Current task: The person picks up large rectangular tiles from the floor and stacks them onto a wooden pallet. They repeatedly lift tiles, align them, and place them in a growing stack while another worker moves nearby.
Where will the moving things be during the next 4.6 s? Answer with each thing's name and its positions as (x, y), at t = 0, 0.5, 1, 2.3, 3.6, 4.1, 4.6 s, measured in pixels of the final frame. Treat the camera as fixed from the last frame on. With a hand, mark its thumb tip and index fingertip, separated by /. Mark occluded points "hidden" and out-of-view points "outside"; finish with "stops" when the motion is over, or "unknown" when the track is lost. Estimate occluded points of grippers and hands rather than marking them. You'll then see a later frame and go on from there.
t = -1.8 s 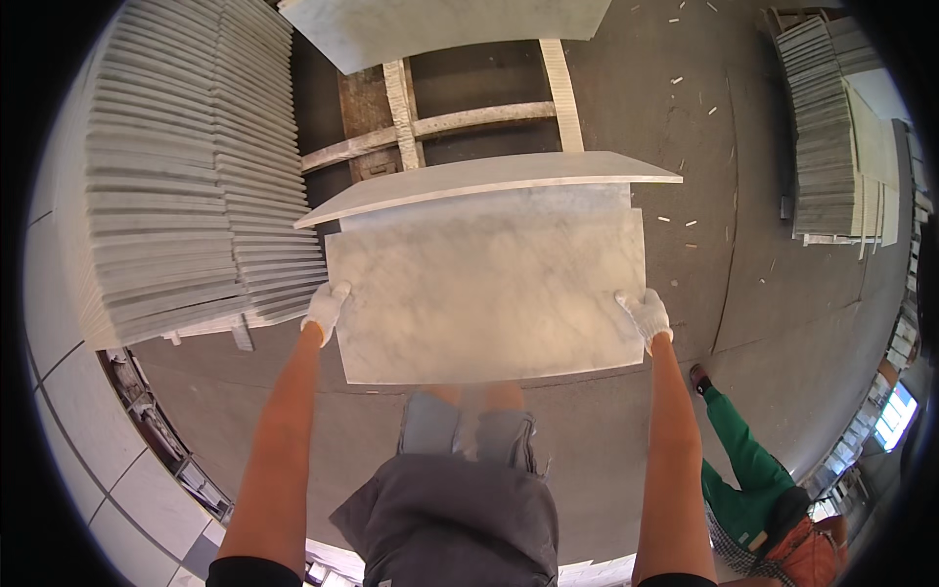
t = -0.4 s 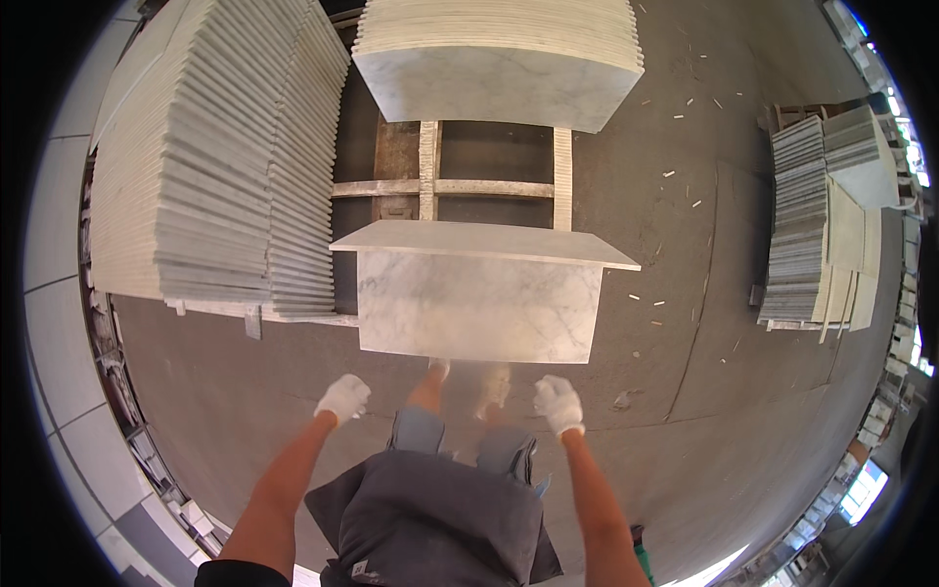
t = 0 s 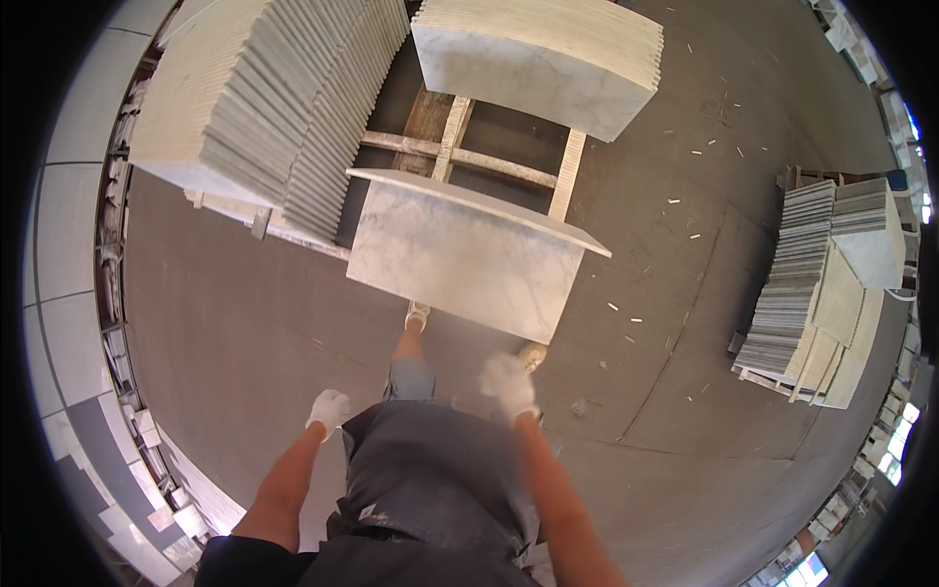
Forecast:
white marble tile: (478, 203) (478, 203) (452, 185) (488, 168) (507, 139) (530, 231) (527, 295)
left hand: (346, 397)/(347, 401) (410, 441)/(412, 441) (421, 440)/(426, 442) (529, 439)/(533, 440) (562, 305)/(556, 303) (510, 293)/(525, 292) (511, 358)/(522, 358)
right hand: (488, 371)/(493, 358) (570, 293)/(590, 258) (530, 212)/(531, 197) (534, 170)/(547, 162) (566, 104)/(570, 100) (581, 161)/(583, 161) (565, 236)/(564, 227)

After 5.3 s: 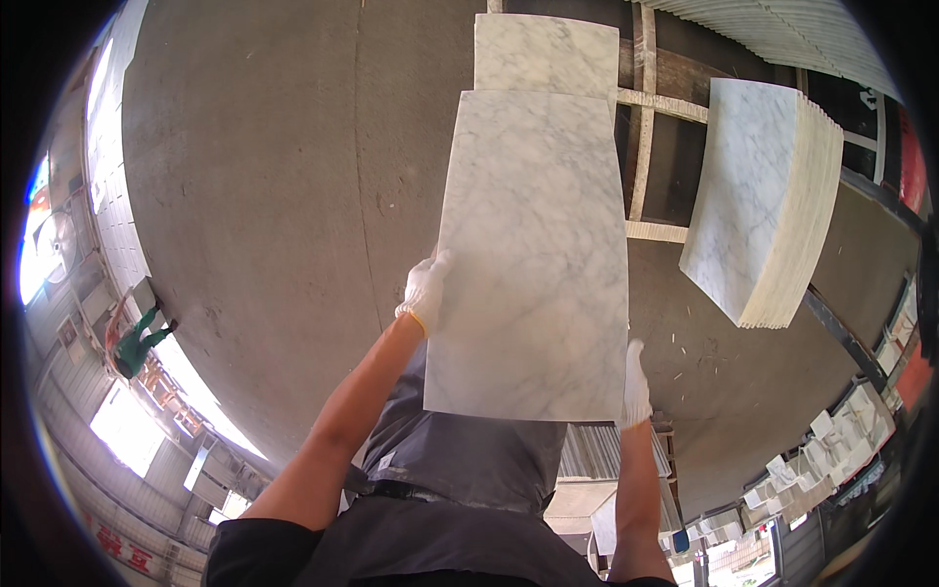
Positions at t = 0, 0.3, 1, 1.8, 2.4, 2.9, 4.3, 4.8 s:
white marble tile: (531, 252) (531, 255) (526, 248) (526, 246) (508, 262) (390, 336) (540, 147) (541, 139)
left hand: (450, 253)/(446, 261) (450, 252)/(441, 259) (526, 141)/(523, 122) (544, 274)/(551, 250) (421, 246)/(427, 252) (293, 329)/(311, 335) (480, 181)/(466, 184) (478, 254)/(475, 252)
right hand: (630, 341)/(601, 344) (627, 373)/(605, 361) (629, 381)/(602, 374) (631, 377)/(595, 374) (585, 403)/(579, 387) (482, 440)/(483, 418) (578, 272)/(589, 273) (611, 268)/(618, 265)

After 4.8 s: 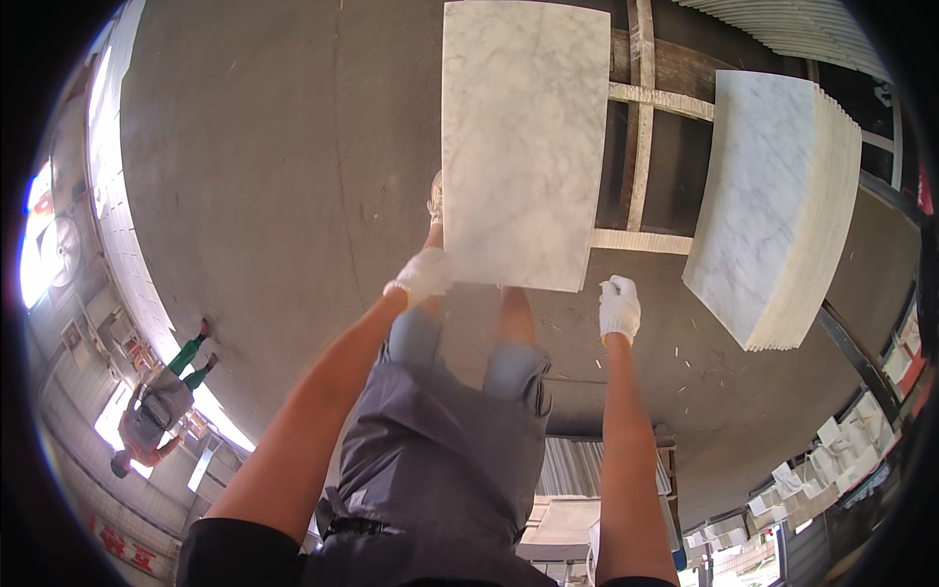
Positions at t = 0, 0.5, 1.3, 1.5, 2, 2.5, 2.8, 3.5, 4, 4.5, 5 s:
left hand: (454, 275)/(452, 271) (490, 382)/(496, 370) (370, 427)/(372, 421) (370, 426)/(370, 419) (372, 431)/(374, 422) (377, 426)/(379, 417) (376, 430)/(377, 421) (368, 432)/(372, 423) (378, 440)/(382, 441) (370, 433)/(373, 425) (497, 430)/(498, 421)
right hand: (605, 286)/(613, 282) (564, 343)/(565, 332) (566, 418)/(566, 403) (569, 404)/(568, 386) (575, 399)/(572, 383) (575, 390)/(577, 376) (573, 393)/(576, 379) (570, 410)/(567, 395) (569, 431)/(568, 417) (584, 455)/(587, 442) (697, 413)/(693, 403)

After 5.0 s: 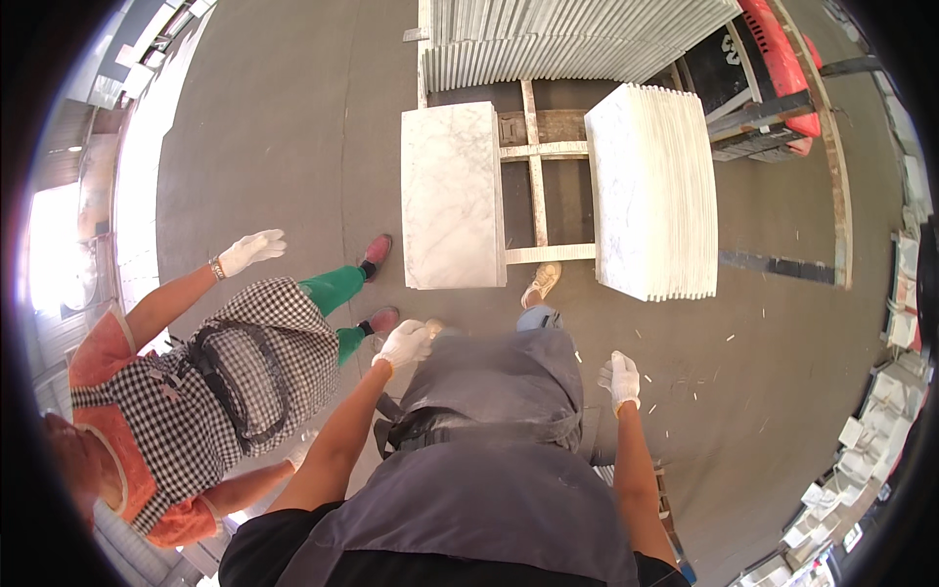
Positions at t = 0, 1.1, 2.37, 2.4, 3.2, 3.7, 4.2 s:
left hand: (426, 334)/(429, 334) (502, 279)/(499, 281) (494, 322)/(494, 315) (497, 326)/(498, 319) (505, 318)/(503, 316) (495, 328)/(497, 324) (515, 321)/(518, 316)
right hand: (613, 355)/(612, 352) (628, 301)/(633, 296) (627, 297)/(656, 295) (626, 297)/(656, 295) (642, 292)/(645, 297) (640, 293)/(642, 296) (648, 295)/(638, 295)

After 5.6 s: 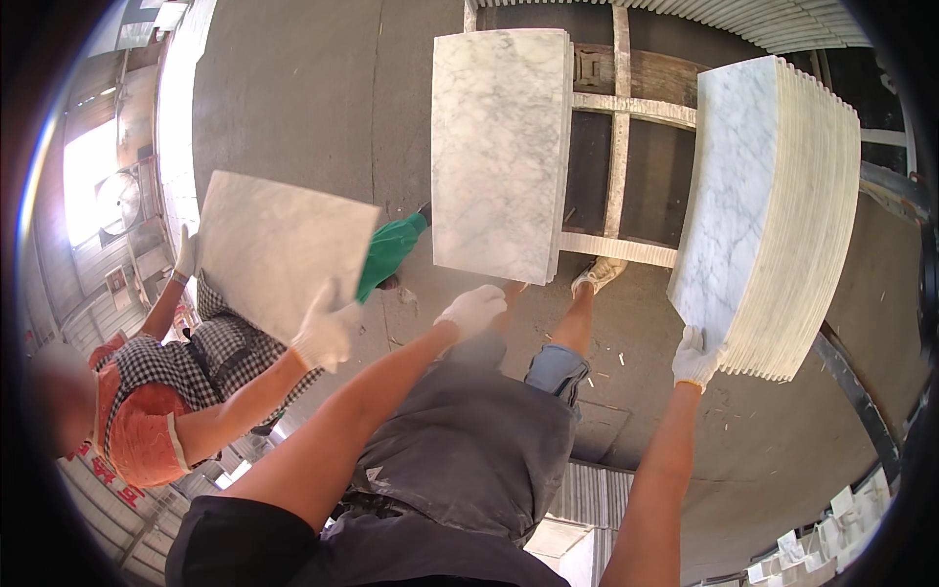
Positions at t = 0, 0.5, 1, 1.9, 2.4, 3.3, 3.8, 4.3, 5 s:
white marble tile with dark veins: (728, 198) (728, 198) (728, 198) (699, 198) (679, 183) (669, 206) (626, 291) (465, 378) (400, 389)
left hand: (503, 306)/(500, 297) (501, 299)/(500, 292) (650, 237)/(658, 220) (728, 253)/(709, 212) (716, 50)/(709, 64) (686, 4)/(694, 20) (650, 15)/(617, 21) (287, 230)/(318, 225) (213, 399)/(238, 382)
right hand: (723, 342)/(709, 331) (725, 348)/(705, 334) (722, 353)/(703, 336) (665, 327)/(672, 331) (659, 335)/(672, 329) (651, 343)/(657, 339) (672, 463)/(668, 447) (690, 470)/(682, 455) (717, 356)/(741, 296)

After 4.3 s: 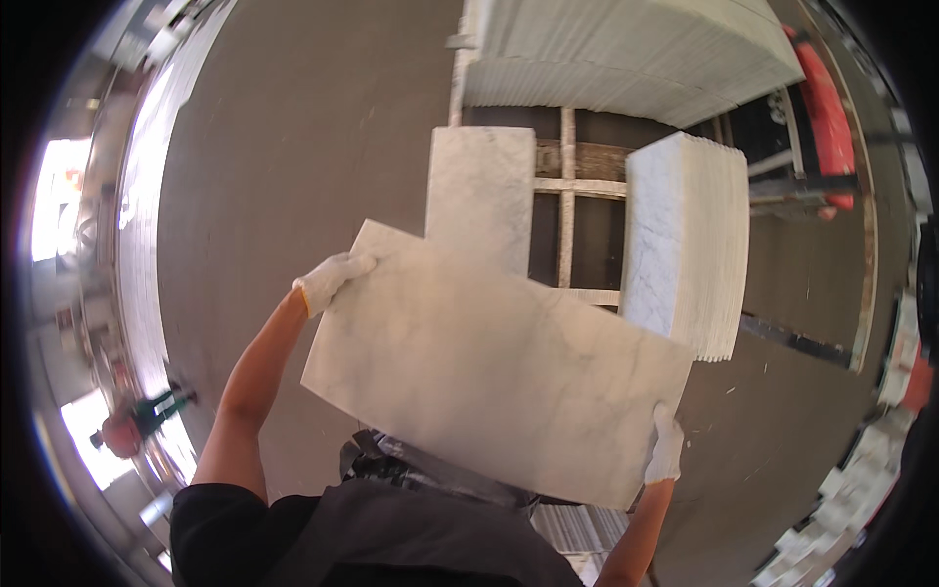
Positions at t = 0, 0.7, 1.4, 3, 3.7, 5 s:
white marble tile with dark veins: (496, 367) (450, 381) (373, 399) (485, 376) (469, 362) (465, 356)
left hand: (377, 261)/(385, 266) (270, 408)/(286, 400) (251, 413)/(265, 411) (324, 302)/(329, 309) (323, 282)/(332, 291) (318, 299)/(330, 310)
right hand: (663, 406)/(655, 405) (638, 278)/(649, 268) (479, 324)/(498, 312) (672, 376)/(673, 369) (665, 371)/(672, 368) (665, 339)/(672, 341)

